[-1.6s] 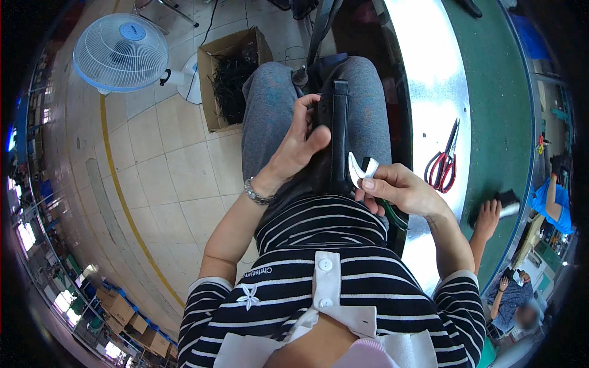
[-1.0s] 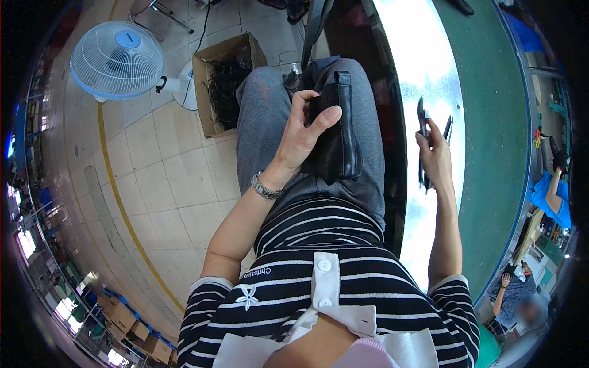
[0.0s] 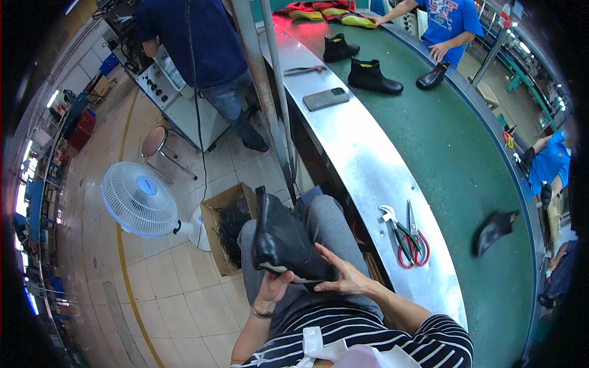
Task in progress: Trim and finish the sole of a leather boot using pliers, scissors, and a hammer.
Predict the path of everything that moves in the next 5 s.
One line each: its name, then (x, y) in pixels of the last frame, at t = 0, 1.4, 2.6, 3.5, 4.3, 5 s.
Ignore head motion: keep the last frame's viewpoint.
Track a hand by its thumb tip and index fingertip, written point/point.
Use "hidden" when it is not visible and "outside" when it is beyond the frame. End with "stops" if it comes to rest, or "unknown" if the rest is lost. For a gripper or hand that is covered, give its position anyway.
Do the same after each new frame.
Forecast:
black leather ankle boot: (285, 244) (461, 173) stops
black leather ankle boot: (373, 79) (376, 79) (322, 249) (274, 256) (269, 253) (268, 253)
green-handled lasting pliers: (399, 232) (399, 232) hidden (367, 232) (298, 220) (302, 214)
left hand: (286, 276)/(284, 253) (265, 243)/(246, 226) (325, 293)/(306, 236) (267, 237)/(278, 232) (266, 210)/(266, 202) (262, 226)/(264, 212)
right hand: (318, 288)/(318, 243) (354, 73)/(364, 63) (346, 190)/(337, 183) (365, 235)/(360, 223) (294, 226)/(292, 207) (318, 227)/(299, 205)

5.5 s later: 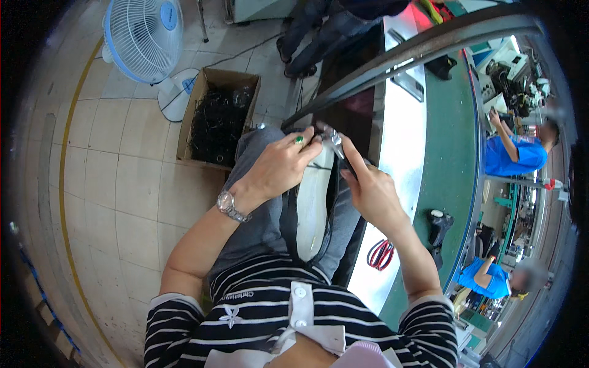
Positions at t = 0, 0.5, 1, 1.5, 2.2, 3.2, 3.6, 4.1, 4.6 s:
black leather ankle boot: (310, 198) (312, 201) (312, 200) (308, 201) (300, 199) (307, 196) (306, 205) (306, 205) (344, 178)
green-handled lasting pliers: (342, 156) (376, 143) (336, 153) (360, 171) (384, 201) stops
red-handled scissors: (383, 247) (383, 247) (383, 247) (383, 247) (384, 246) (351, 238) (388, 245) (396, 248) (396, 248)
left hand: (305, 152)/(317, 140) (305, 149)/(314, 140) (309, 143)/(310, 126) (303, 142)/(308, 123) (298, 140)/(314, 132) (308, 162)/(313, 155) (324, 146)/(333, 130) (228, 119)/(209, 97) (368, 184)/(370, 160)
right hand: (346, 175)/(347, 135) (355, 165)/(376, 121) (340, 172)/(343, 136) (352, 189)/(368, 156) (374, 256)/(383, 256) (325, 252)/(323, 254) (376, 241)/(382, 238) (382, 204)/(398, 199) (384, 193)/(397, 187)

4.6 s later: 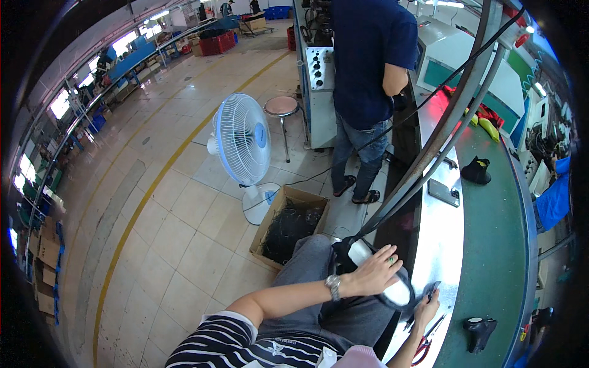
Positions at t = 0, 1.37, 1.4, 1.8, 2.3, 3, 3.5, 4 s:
black leather ankle boot: (375, 273) (384, 267) (384, 267) (383, 265) stops
green-handled lasting pliers: (425, 302) (412, 283) (412, 283) (417, 269) (430, 262) (415, 272) (411, 264) (404, 266)
left hand: (397, 279)/(400, 260) (379, 286)/(398, 256) (379, 286)/(398, 257) (379, 284)/(397, 259) (379, 280)/(395, 256) (380, 280)/(396, 255) (384, 279)/(394, 257) (367, 273)/(384, 245)
right hand: (425, 298)/(439, 290) (402, 295)/(414, 273) (402, 296)/(414, 274) (410, 279)/(420, 257) (416, 273)/(427, 255) (410, 276)/(420, 256) (404, 273)/(417, 249) (402, 278)/(410, 251)

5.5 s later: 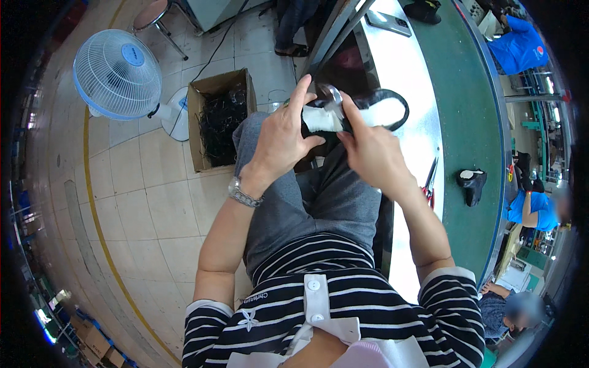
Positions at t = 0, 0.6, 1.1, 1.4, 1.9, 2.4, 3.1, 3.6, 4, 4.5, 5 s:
black leather ankle boot: (350, 115) (281, 160) (304, 168) (308, 167) (311, 165) (302, 171) (302, 169) (300, 170) (310, 165) (307, 166) (304, 165)
green-handled lasting pliers: (343, 118) (349, 180) (321, 192) (327, 199) (336, 186) (303, 110) (320, 143) (337, 165) (329, 198) (305, 182) (300, 201)
left hand: (319, 141)/(307, 76) (268, 160)/(253, 149) (286, 187)/(278, 194) (291, 194)/(286, 175) (300, 155)/(299, 132) (299, 158)/(294, 129) (302, 165)/(291, 131) (262, 162)/(299, 152) (274, 173)/(307, 162) (305, 188)/(289, 149) (300, 192)/(308, 175)
right hand: (350, 134)/(350, 94) (348, 197)/(344, 159) (338, 209)/(307, 169) (337, 216)/(306, 177) (355, 205)/(323, 174) (317, 128)/(285, 93) (325, 158)/(302, 123) (352, 181)/(325, 151) (351, 189)/(303, 192) (327, 186)/(283, 170) (322, 195)/(273, 185)

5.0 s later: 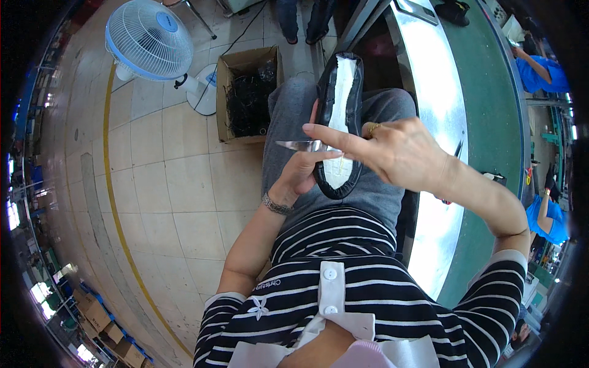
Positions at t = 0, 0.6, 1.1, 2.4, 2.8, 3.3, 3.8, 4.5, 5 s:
black leather ankle boot: (340, 126) (340, 128) (340, 129) (341, 131) (352, 129) (366, 155) (362, 164) (335, 143) (401, 112)
green-handled lasting pliers: (339, 149) (342, 138) (346, 164) (363, 85) (430, 130) (405, 193) (401, 203) (432, 150) (436, 155)
left hand: (334, 151)/(342, 139) (323, 147)/(314, 120) (347, 188)/(346, 169) (339, 123)/(329, 100) (364, 154)/(341, 98) (362, 171)/(352, 116) (382, 153)/(355, 131) (321, 115)/(330, 112) (331, 67)/(330, 62)
right hand: (360, 149)/(314, 127) (354, 153)/(322, 114) (360, 174)/(326, 149) (363, 96)/(341, 60) (432, 130)/(413, 121) (400, 186)/(387, 204) (385, 203)/(400, 227) (435, 162)/(436, 142) (422, 168)/(439, 125)

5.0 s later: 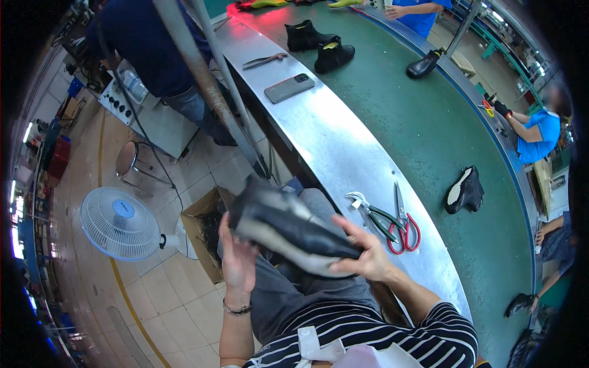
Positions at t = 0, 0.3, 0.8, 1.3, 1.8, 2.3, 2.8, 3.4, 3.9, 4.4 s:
black leather ankle boot: (294, 230) (410, 144) (430, 138) stops
black leather ankle boot: (333, 57) (333, 57) (333, 57) (347, 63) (356, 200) (290, 258) (239, 278) (261, 266) (250, 267) (244, 270)
green-handled lasting pliers: (374, 215) (374, 215) (374, 215) (374, 215) (374, 215) (374, 215) (353, 191) (292, 231) (244, 240) (249, 245)
left hand: (223, 232)/(230, 216) (216, 235)/(200, 227) (229, 237)/(214, 232) (231, 235)/(218, 230) (344, 260)/(316, 181) (306, 303)/(271, 247) (218, 290)/(228, 272) (254, 258)/(246, 242) (236, 228)/(235, 219) (230, 236)/(226, 223)
right hand: (331, 269)/(333, 216) (416, 160)/(430, 150) (340, 80)/(343, 73) (356, 63)/(359, 67) (372, 109)/(369, 118) (377, 207)/(394, 185) (357, 196)/(362, 181) (309, 240)/(303, 209) (262, 242)/(263, 218) (279, 249)/(264, 219)

